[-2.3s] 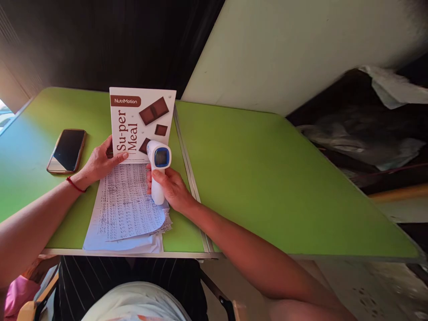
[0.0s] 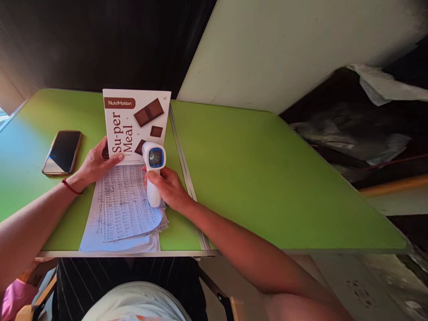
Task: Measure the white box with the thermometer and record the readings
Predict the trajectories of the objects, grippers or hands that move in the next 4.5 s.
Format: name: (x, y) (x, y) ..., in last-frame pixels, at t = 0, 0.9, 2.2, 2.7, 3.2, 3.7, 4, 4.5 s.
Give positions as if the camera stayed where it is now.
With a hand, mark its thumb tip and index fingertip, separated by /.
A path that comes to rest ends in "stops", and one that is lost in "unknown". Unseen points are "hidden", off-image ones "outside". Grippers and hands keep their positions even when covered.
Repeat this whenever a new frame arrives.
white Super Meal box: (136, 125) (120, 120) stops
white and blue infrared thermometer: (154, 171) (179, 149) (190, 156) stops
black pen: hidden (163, 181) (171, 179) (174, 172) (187, 170) (187, 166) (182, 169) (179, 169)
left hand: (126, 158)/(122, 144) (113, 149)/(94, 123) (138, 201)/(144, 177) (136, 195)/(140, 174) (136, 196)/(142, 174) (138, 196)/(146, 177) stops
right hand: (144, 171)/(145, 178) (173, 158)/(178, 150) (165, 171)/(158, 162) (162, 163)/(165, 157) (159, 167)/(160, 167) (157, 168)/(160, 168) (155, 171)/(157, 174) (153, 172)/(155, 174)

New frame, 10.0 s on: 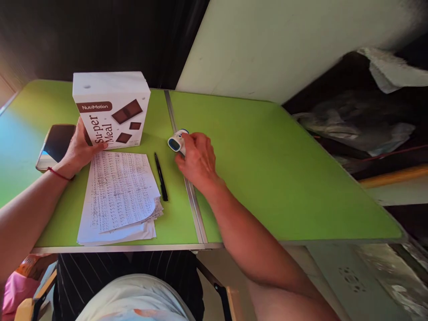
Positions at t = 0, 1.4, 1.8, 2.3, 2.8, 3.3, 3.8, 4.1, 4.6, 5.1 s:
white Super Meal box: hidden (128, 114) (138, 117) stops
white and blue infrared thermometer: (180, 144) (163, 157) (153, 163) (148, 165) stops
right hand: (177, 153)/(174, 141) (159, 160)/(155, 167) (148, 165)/(149, 172) (143, 168)/(146, 172) (142, 168)/(145, 173) (140, 170)/(144, 173) (139, 170)/(143, 173) (138, 172)/(141, 173) (138, 173)/(141, 173) (142, 175)/(143, 172)

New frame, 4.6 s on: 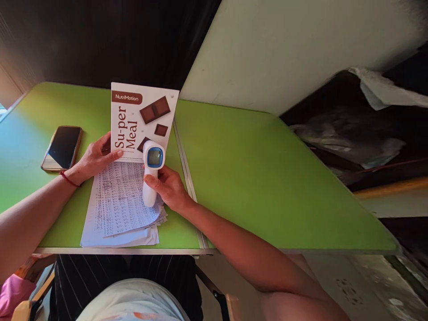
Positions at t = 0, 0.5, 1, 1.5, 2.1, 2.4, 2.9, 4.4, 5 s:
white Super Meal box: (142, 121) (142, 122) (140, 118) (125, 116) (146, 112) stops
white and blue infrared thermometer: (152, 170) (157, 170) (174, 153) (192, 147) (196, 156) stops
black pen: (166, 201) (166, 201) (166, 201) (166, 201) (163, 183) (172, 177) (189, 166) (179, 174) (191, 170)
left hand: (126, 154)/(127, 138) (126, 154)/(126, 139) (120, 150)/(111, 123) (115, 144)/(105, 124) (108, 162)/(100, 156) (108, 162)/(101, 159) (120, 168)/(110, 158) (122, 170)/(111, 157) (124, 170)/(104, 152)
right hand: (142, 176)/(144, 176) (146, 178)/(146, 176) (160, 160)/(165, 156) (185, 156)/(192, 153) (153, 172)/(157, 166) (166, 164)/(159, 159) (176, 151)/(167, 160) (157, 174)/(159, 176) (165, 168)/(167, 171)

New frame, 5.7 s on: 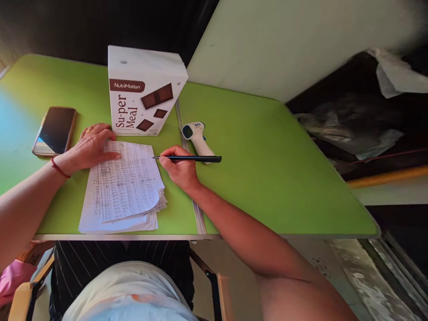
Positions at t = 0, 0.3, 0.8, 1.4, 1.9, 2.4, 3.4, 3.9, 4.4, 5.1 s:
right hand: (160, 157)/(162, 159) (157, 159)/(160, 162) (155, 161)/(158, 164) (156, 159)/(159, 163) (158, 159)/(160, 163) (159, 160)/(160, 163) (158, 159)/(160, 162) (160, 156)/(162, 160) (158, 157)/(160, 160) (168, 151)/(162, 152)

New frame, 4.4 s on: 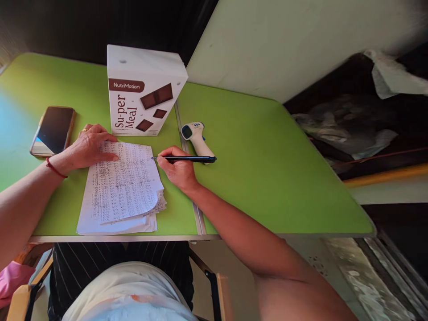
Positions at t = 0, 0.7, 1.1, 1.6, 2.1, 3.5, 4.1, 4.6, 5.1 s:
white Super Meal box: (145, 92) (145, 92) (145, 92) (138, 90) (145, 98) (150, 99) stops
white and blue infrared thermometer: (197, 141) (197, 141) (197, 141) (189, 129) (166, 154) (165, 157) (165, 158) (165, 158) (168, 158)
black pen: (183, 158) (185, 164) (164, 166) stops
left hand: (118, 158)/(115, 145) (117, 154)/(112, 144) (113, 135)/(101, 110) (120, 129)/(113, 113) (126, 128)/(122, 126) (127, 133)/(122, 126) stops
right hand: (157, 158)/(159, 161) (167, 152)/(161, 152) (173, 149)/(160, 146) (179, 137)/(185, 136) (148, 155)/(147, 151) (151, 151)/(146, 158) (150, 152)/(147, 159) stops

